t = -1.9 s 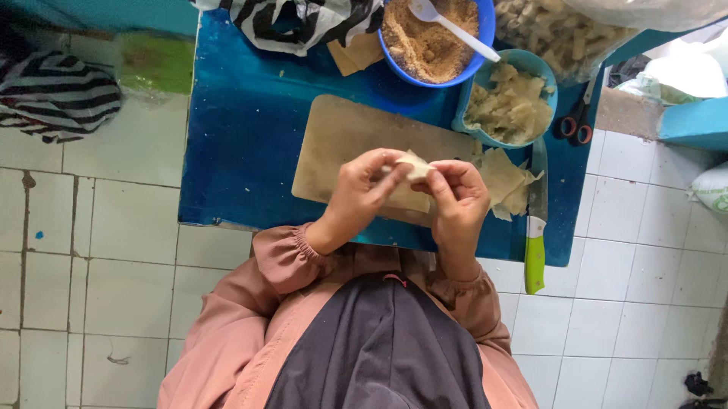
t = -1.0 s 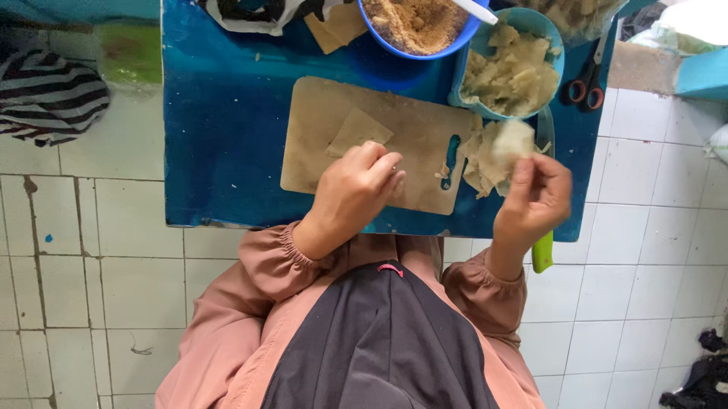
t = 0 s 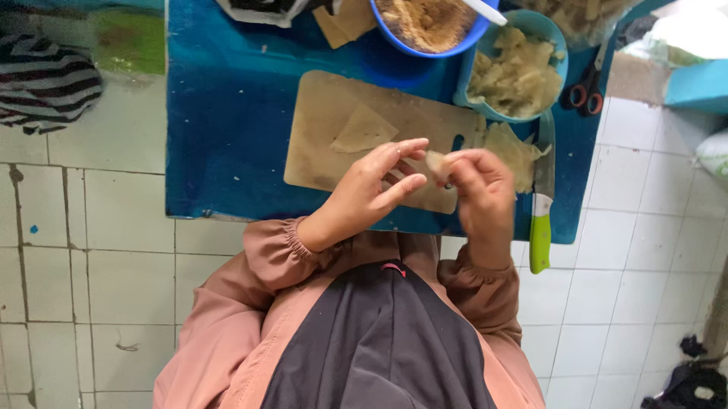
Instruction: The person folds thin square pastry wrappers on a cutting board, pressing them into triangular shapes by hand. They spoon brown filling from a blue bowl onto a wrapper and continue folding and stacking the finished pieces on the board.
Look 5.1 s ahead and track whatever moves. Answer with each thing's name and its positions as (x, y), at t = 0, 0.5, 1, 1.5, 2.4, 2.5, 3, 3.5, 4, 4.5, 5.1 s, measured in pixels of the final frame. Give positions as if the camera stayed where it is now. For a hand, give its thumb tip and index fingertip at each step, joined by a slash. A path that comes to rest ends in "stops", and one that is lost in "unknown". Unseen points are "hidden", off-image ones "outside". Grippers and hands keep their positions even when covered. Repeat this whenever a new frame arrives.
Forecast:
white plastic spoon: (481, 8) (481, 8) (481, 8) (481, 8) (481, 8) (481, 8) (481, 8) outside outside (443, 102) (378, 164)
thin pastry wrapper: (364, 131) (364, 131) (364, 131) (364, 131) (357, 139) (359, 138) (358, 137) (358, 139) (356, 138) (350, 140) (350, 140)
small pastry wrapper scrap: (437, 164) (371, 157) (373, 142) (373, 142) (373, 142) (373, 142) (373, 142) (373, 142) (373, 142) (373, 142) hidden
left hand: (417, 182)/(421, 148) (363, 167)/(363, 160) (369, 134)/(342, 122) (371, 133)/(349, 94) (363, 140)/(344, 130) (363, 139)/(343, 119) (359, 140)/(341, 130) (358, 146)/(347, 142) (354, 143)/(346, 144) (340, 146)/(338, 137) (341, 148)/(338, 142)
right hand: (459, 165)/(452, 162) (377, 161)/(383, 156) (458, 120)/(470, 104) (466, 100)/(476, 95) (403, 139)/(373, 108) (422, 137)/(401, 108) (486, 128)/(474, 110) outside outside (504, 108)/(478, 99) (397, 201)/(386, 187)

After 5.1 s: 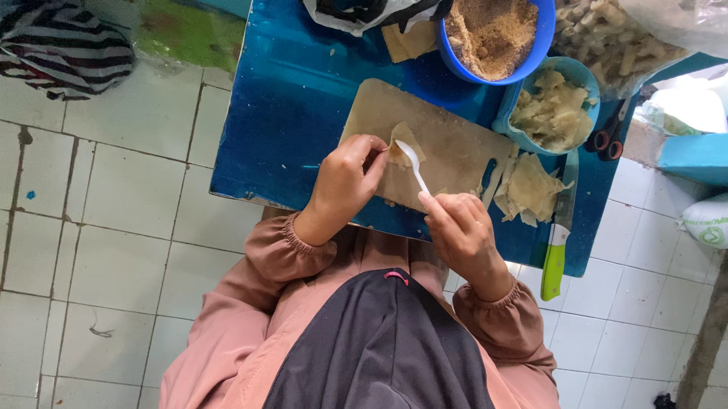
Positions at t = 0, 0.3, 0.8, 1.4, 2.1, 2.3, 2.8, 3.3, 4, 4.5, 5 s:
white plastic spoon: (417, 174) (502, 78) (503, 33) stops
thin pastry wrapper: (404, 145) (404, 146) (407, 149) (402, 142) (404, 141) (405, 142) (401, 143) (401, 140) (406, 127) (404, 116) hidden
left hand: (383, 154)/(382, 148) (391, 151)/(388, 149) (394, 158)/(395, 149) (397, 157)/(394, 140) (385, 161)/(390, 154) (393, 149)/(390, 143) (389, 151)/(382, 143) (384, 146)/(383, 141) (385, 137)/(390, 131) (361, 122)/(377, 79) (364, 134)/(365, 102)
right hand: (432, 210)/(425, 195) (518, 110)/(520, 103) (419, 161)/(430, 159) (409, 149)/(415, 142) (407, 151)/(411, 151) (406, 157)/(413, 155) (407, 158)/(408, 150) (411, 148)/(414, 143) (409, 141)/(409, 127) (408, 130)/(410, 113) outside

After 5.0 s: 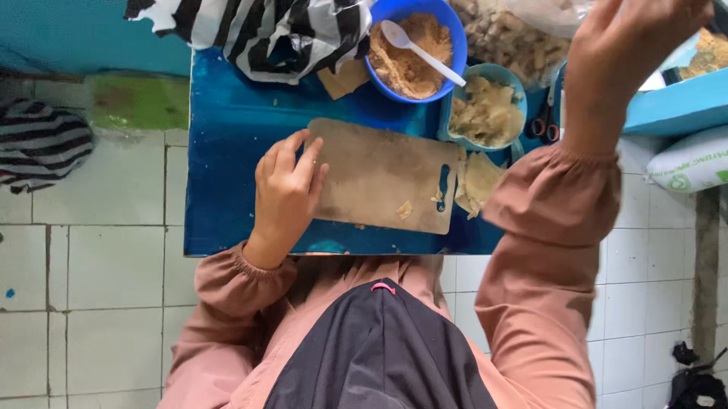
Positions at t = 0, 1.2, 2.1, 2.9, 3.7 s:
thin pastry wrapper: hidden (455, 182) (382, 167) stops
thin pastry wrapper: hidden hidden (487, 177) (487, 177) (467, 172)
left hand: (322, 169)/(315, 141) (434, 216)/(439, 167) (375, 167)/(365, 160) (359, 165)/(355, 154) (447, 200)/(449, 183)
right hand: outside (476, 181)/(471, 177) (396, 170)/(401, 161) (452, 199)/(455, 192) (483, 192)/(490, 186)

